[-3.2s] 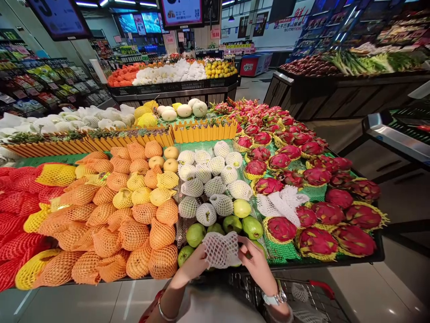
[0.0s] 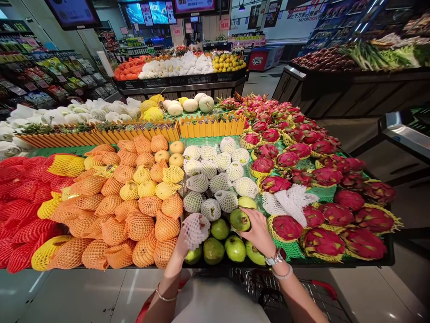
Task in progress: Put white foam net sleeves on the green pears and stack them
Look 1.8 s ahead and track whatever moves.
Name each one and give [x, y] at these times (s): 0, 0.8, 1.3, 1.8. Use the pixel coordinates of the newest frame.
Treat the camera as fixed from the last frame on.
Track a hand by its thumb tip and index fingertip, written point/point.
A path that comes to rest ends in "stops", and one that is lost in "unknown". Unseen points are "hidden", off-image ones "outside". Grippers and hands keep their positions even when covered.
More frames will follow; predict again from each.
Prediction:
white foam net sleeve: [196, 231] [223, 242] [221, 236] [220, 232]
green pear: [240, 220] [241, 240] [238, 231] [233, 226]
left hand: [202, 227]/[199, 219] [230, 252]/[240, 233] [231, 244]/[229, 219] [231, 239]/[224, 214]
right hand: [239, 227]/[240, 209] [240, 241]/[231, 223] [240, 229]/[238, 211] [240, 227]/[233, 213]

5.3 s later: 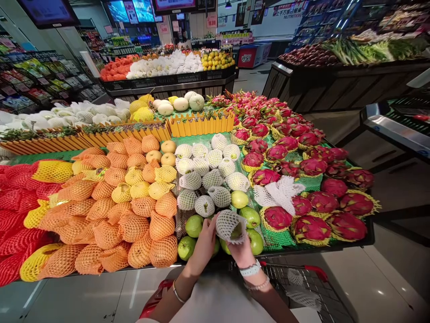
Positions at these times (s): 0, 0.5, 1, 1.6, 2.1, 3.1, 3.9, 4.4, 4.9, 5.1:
white foam net sleeve: hidden [228, 227] [222, 220] [219, 224] [224, 232] [233, 218] stops
green pear: hidden [229, 229] [224, 221] [221, 228] [224, 234] [233, 219] [235, 217] [231, 217] stops
white foam net sleeve: [283, 193] [283, 193] [283, 193] [283, 193] [283, 193] [283, 193] [283, 192] [259, 203] [233, 219] [232, 224]
left hand: [214, 228]/[220, 212] [227, 249]/[220, 216] [206, 216]/[215, 210] [212, 219]/[217, 217] [211, 222]/[213, 211] [230, 228]/[233, 206] [231, 223]/[231, 205] [224, 219]/[223, 206] [219, 216]/[217, 215] [216, 217]/[215, 220]

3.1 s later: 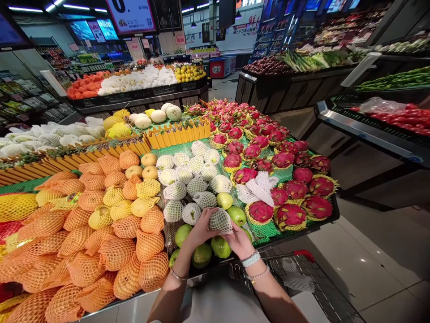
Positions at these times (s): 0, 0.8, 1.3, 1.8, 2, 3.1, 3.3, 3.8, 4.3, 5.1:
white foam net sleeve: [261, 188] [261, 187] [240, 202] [219, 222] [219, 227] [213, 244] [214, 244] [213, 242] [205, 242] [184, 245]
left hand: [219, 231]/[219, 209] [221, 226]/[217, 208] [211, 224]/[208, 211] [206, 221]/[205, 221] [204, 224]/[203, 226] [207, 247]/[209, 237] [209, 246]/[216, 242] [204, 246]/[214, 241] [210, 247]/[215, 236] [174, 239]/[176, 232]
right hand: [227, 217]/[225, 217] [261, 198]/[265, 193] [252, 210]/[249, 208] [234, 220]/[240, 209] [233, 226]/[236, 222] [220, 250]/[220, 233] [219, 253]/[220, 228] [225, 237]/[225, 232] [212, 247]/[204, 235] [206, 251]/[201, 262]

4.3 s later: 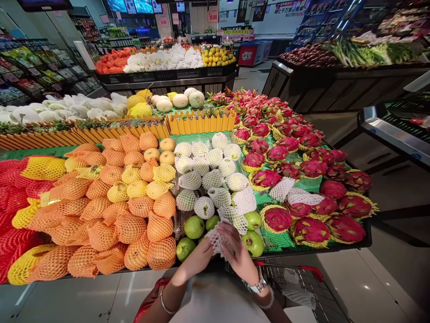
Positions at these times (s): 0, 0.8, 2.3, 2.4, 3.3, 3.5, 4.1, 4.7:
white foam net sleeve: [218, 240] [195, 236] hidden [159, 238] [190, 233] [199, 234] [214, 225] [232, 222]
green pear: [194, 227] [194, 227] [191, 230] [192, 230] [214, 227] [218, 230] [227, 220] [231, 225]
left hand: [221, 244]/[226, 234] [184, 227]/[187, 221] unknown
right hand: [223, 244]/[216, 231] [217, 248]/[211, 258] [188, 239]/[181, 226] [185, 240]/[180, 226] [222, 232]/[210, 210] [221, 237]/[208, 216] [225, 249]/[224, 202] [238, 221]/[236, 207]

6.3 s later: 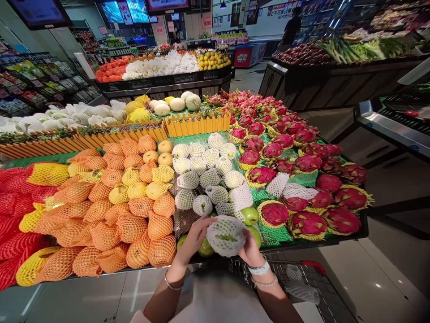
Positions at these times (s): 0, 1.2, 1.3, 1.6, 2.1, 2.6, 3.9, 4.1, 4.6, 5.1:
white foam net sleeve: [226, 236] [215, 229] [215, 229] [211, 228] [209, 231] [215, 229] [209, 228] [195, 221] [201, 232] [198, 236]
green pear: [226, 237] [216, 230] [216, 230] [212, 229] [209, 233] [214, 231] [208, 228] [195, 221] [201, 232] [198, 237]
right hand: [242, 225]/[221, 213] [221, 240]/[231, 211] [220, 239]/[231, 211] [219, 242]/[225, 211] [224, 234]/[219, 212] [230, 227]/[221, 217] [227, 223]/[221, 215] [224, 222]/[223, 213] [205, 243]/[207, 231] [194, 276]/[197, 253]

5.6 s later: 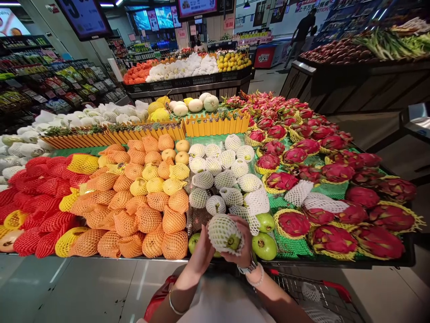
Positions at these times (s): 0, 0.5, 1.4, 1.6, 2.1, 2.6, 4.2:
white foam net sleeve: [225, 234] [220, 240] [198, 216] [200, 220] stops
green pear: [226, 236] [220, 240] [198, 216] [200, 220] stops
white foam net sleeve: [257, 201] [257, 201] [257, 201] [257, 201] [255, 200] [251, 212] [226, 227]
left hand: [205, 223]/[218, 219] [210, 225]/[214, 222] [198, 226]/[196, 208] [199, 230]/[204, 212] [208, 224]/[208, 209] [241, 235]/[251, 231] [214, 220]/[214, 210]
right hand: [223, 251]/[234, 225] [214, 255]/[218, 224] [262, 219]/[255, 213] [277, 217]/[273, 214] [254, 208]/[258, 194] [251, 227]/[252, 212] [240, 224]/[235, 217]

